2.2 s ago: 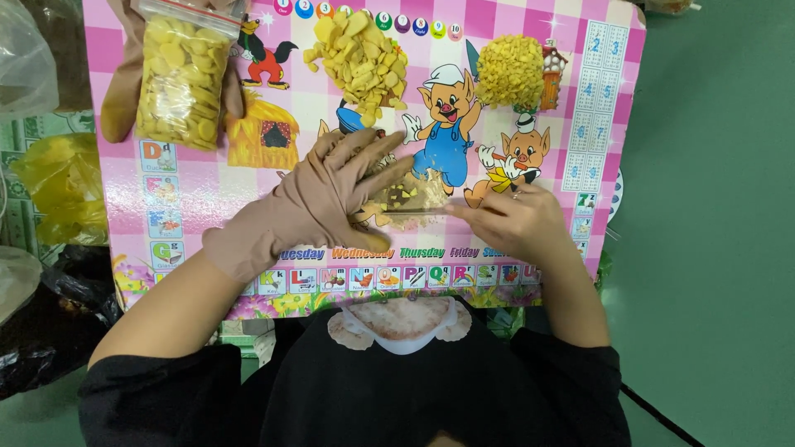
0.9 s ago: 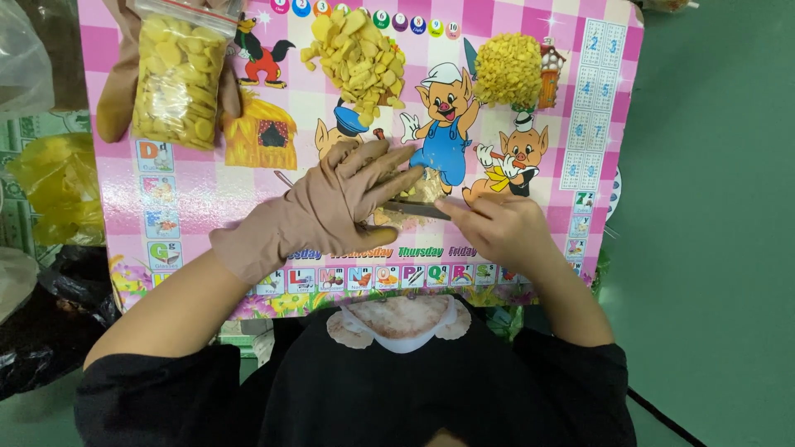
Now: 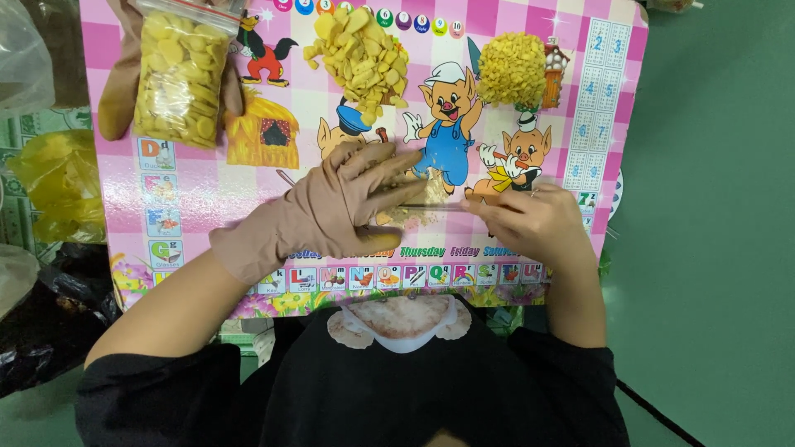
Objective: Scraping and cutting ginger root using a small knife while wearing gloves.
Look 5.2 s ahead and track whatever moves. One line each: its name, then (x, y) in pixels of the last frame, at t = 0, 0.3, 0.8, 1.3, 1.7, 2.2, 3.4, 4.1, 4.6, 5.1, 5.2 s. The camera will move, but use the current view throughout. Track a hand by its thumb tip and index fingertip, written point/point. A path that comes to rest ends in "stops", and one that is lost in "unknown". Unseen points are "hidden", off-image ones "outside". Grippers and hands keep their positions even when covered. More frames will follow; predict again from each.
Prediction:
small knife with yellow handle: (465, 206) (466, 205) (467, 202) (470, 199) (468, 202) (469, 198) (474, 192) (475, 206) (473, 189) stops
left hand: (402, 240)/(425, 182) (407, 237)/(430, 175) (405, 237)/(404, 198) (409, 233)/(386, 199) (410, 234)/(398, 194) (411, 234)/(409, 183) (411, 231)/(387, 193) (410, 230)/(396, 189) (412, 228)/(401, 184) (420, 237)/(412, 189) (418, 234)/(415, 177)
right hand: (483, 204)/(468, 207) (484, 204)/(466, 203) (488, 201)/(471, 202) (491, 201)/(471, 199) (484, 203)/(468, 203) (491, 203)/(472, 199) (506, 196)/(482, 192) (495, 210)/(475, 203) (503, 195)/(480, 188) stops

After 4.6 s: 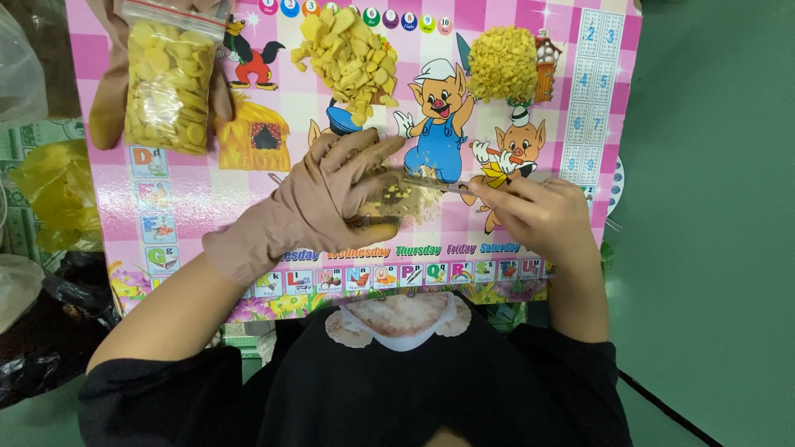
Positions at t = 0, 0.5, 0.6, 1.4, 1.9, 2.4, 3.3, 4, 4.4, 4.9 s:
small knife with yellow handle: (463, 187) (463, 190) (463, 191) (458, 188) (451, 197) (449, 201) (451, 204) (427, 226) (410, 235) (465, 149)
left hand: (401, 229)/(390, 185) (409, 238)/(401, 189) (407, 235)/(403, 177) (402, 227)/(390, 172) (401, 226)/(389, 173) (404, 228)/(392, 171) (407, 217)/(392, 181) (411, 238)/(408, 166) (406, 249)/(406, 156) (400, 256)/(405, 142)
right hand: (494, 192)/(470, 186) (498, 192)/(472, 188) (495, 192)/(470, 188) (486, 193)/(465, 186) (473, 200)/(457, 199) (473, 207)/(449, 201) (472, 210)/(453, 201) (450, 229)/(426, 222) (422, 244)/(398, 225) (477, 172)/(462, 143)

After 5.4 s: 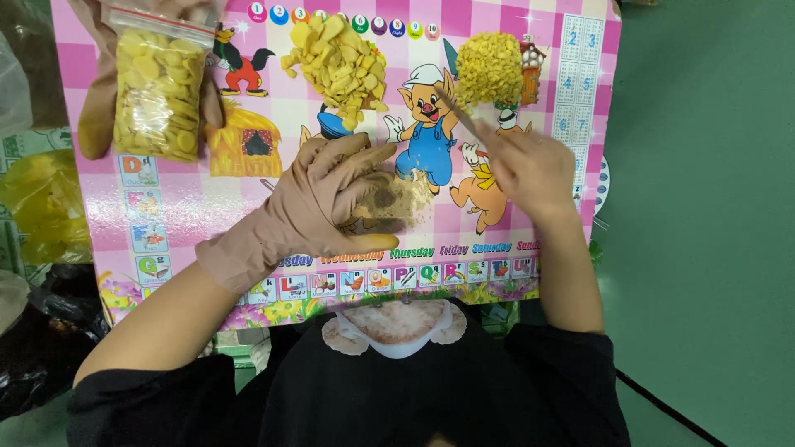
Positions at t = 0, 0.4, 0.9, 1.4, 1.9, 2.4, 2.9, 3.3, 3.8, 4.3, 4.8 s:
small knife with yellow handle: (476, 132) (504, 113) (491, 120) (465, 139) (490, 167) (490, 167) (490, 167) (490, 167) (486, 143) stops
left hand: (398, 253)/(398, 142) (398, 242)/(389, 175) (395, 231)/(399, 169) (381, 196)/(385, 162) (394, 172)/(394, 124) (434, 107)/(388, 41) (494, 122)/outside (342, 86)/(335, 55) (344, 113)/(340, 94) (352, 101)/(357, 59) (381, 149)/(356, 141)
right hand: (495, 149)/(476, 130) (522, 116)/(495, 101) (502, 127)/(477, 109) (480, 148)/(463, 128) (352, 235)/(358, 237) (367, 198)/(383, 202) (345, 233)/(374, 243) (545, 169)/(542, 191) (490, 174)/(507, 160) (495, 174)/(509, 162) (497, 177)/(509, 162)

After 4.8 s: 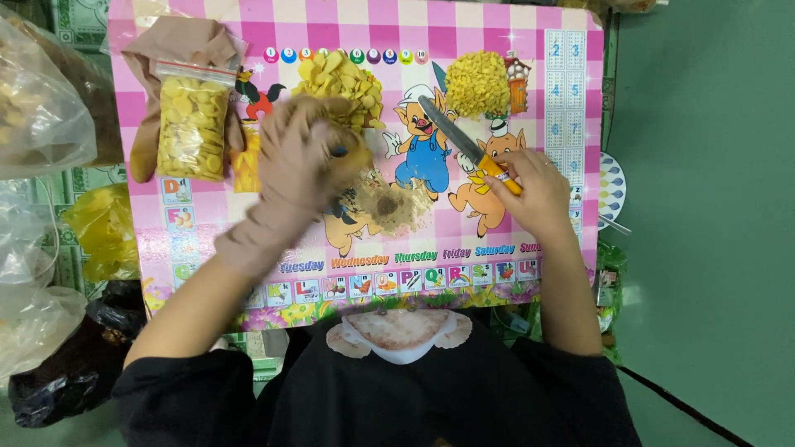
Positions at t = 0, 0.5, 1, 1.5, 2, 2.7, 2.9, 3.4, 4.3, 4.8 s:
small knife with yellow handle: (473, 150) (471, 150) (439, 196) (437, 195) (452, 189) (451, 188) (454, 182) (446, 189) (438, 191) (435, 193)
small yellow ginger slice: hidden (387, 209) (383, 196) (383, 203) (370, 208) (372, 198) stops
left hand: (373, 157)/(349, 150) (376, 225)/(379, 198) (362, 185)/(368, 171) (367, 217)/(390, 193) (361, 214)/(376, 190) (353, 230)/(380, 190) (353, 232)/(379, 192) (353, 225)/(373, 197) (370, 206)/(377, 176) (367, 195)/(375, 167)
right hand: (488, 179)/(498, 164) (492, 173)/(500, 159) (462, 199)/(453, 200) (462, 196)/(449, 200) (482, 192)/(472, 195) (483, 192)/(473, 193) (487, 187)/(477, 188) (473, 191)/(464, 191) (452, 196)/(443, 194) (451, 196)/(443, 195)

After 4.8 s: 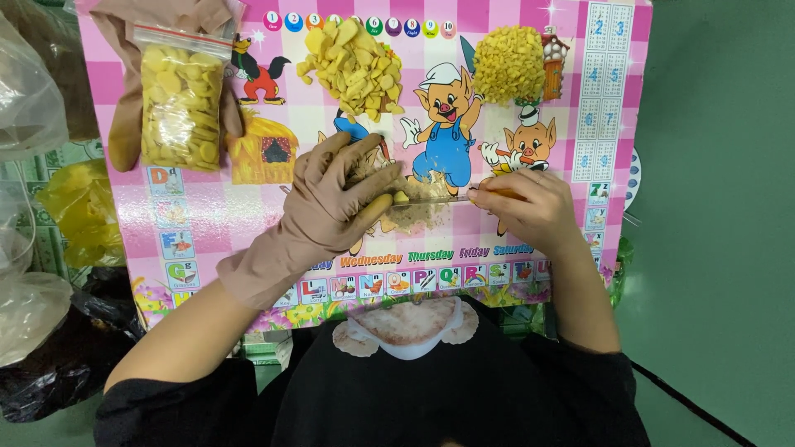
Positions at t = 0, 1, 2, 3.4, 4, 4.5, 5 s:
small knife with yellow handle: (467, 197) (454, 195) (452, 185) (454, 191) (453, 206) (459, 203) (474, 197)
left hand: (388, 197)/(400, 166) (386, 192)/(395, 150) (384, 192)/(391, 146) (389, 190)/(394, 145) (388, 182)/(395, 145) (413, 225)/(411, 182) (413, 224)/(413, 176)
right hand: (480, 197)/(471, 196) (488, 201)/(446, 198) (473, 188)/(456, 188) (477, 192)/(455, 191) (473, 208)/(450, 198) (476, 214)/(457, 205) (496, 207)/(486, 193)

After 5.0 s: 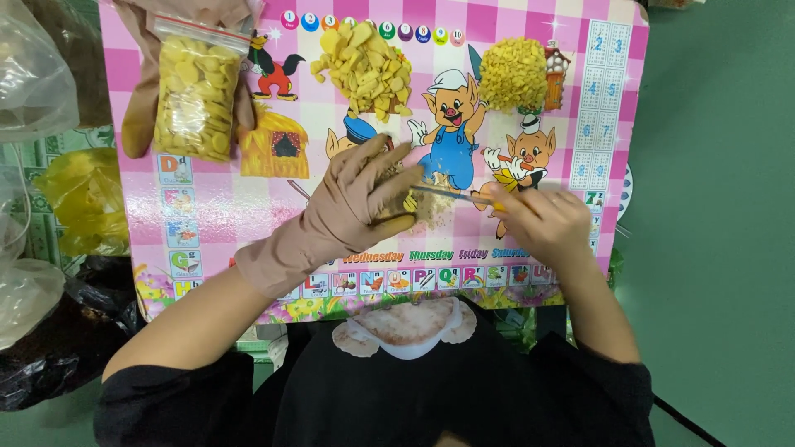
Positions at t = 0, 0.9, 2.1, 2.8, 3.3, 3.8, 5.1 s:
small knife with yellow handle: (478, 199) (504, 204) (496, 199) (471, 209) (471, 208) (473, 206) (468, 222)
left hand: (421, 221)/(424, 175) (421, 232)/(420, 192) (422, 234)/(411, 190) (423, 238)/(420, 173) (427, 238)/(419, 160) (426, 241)/(421, 166) (425, 247)/(434, 179)
right hand: (499, 210)/(491, 195) (533, 211)/(526, 202) (525, 203)/(521, 190) (487, 218)/(486, 201) (487, 215)/(485, 201) (486, 217)/(482, 203) (487, 234)/(460, 219)

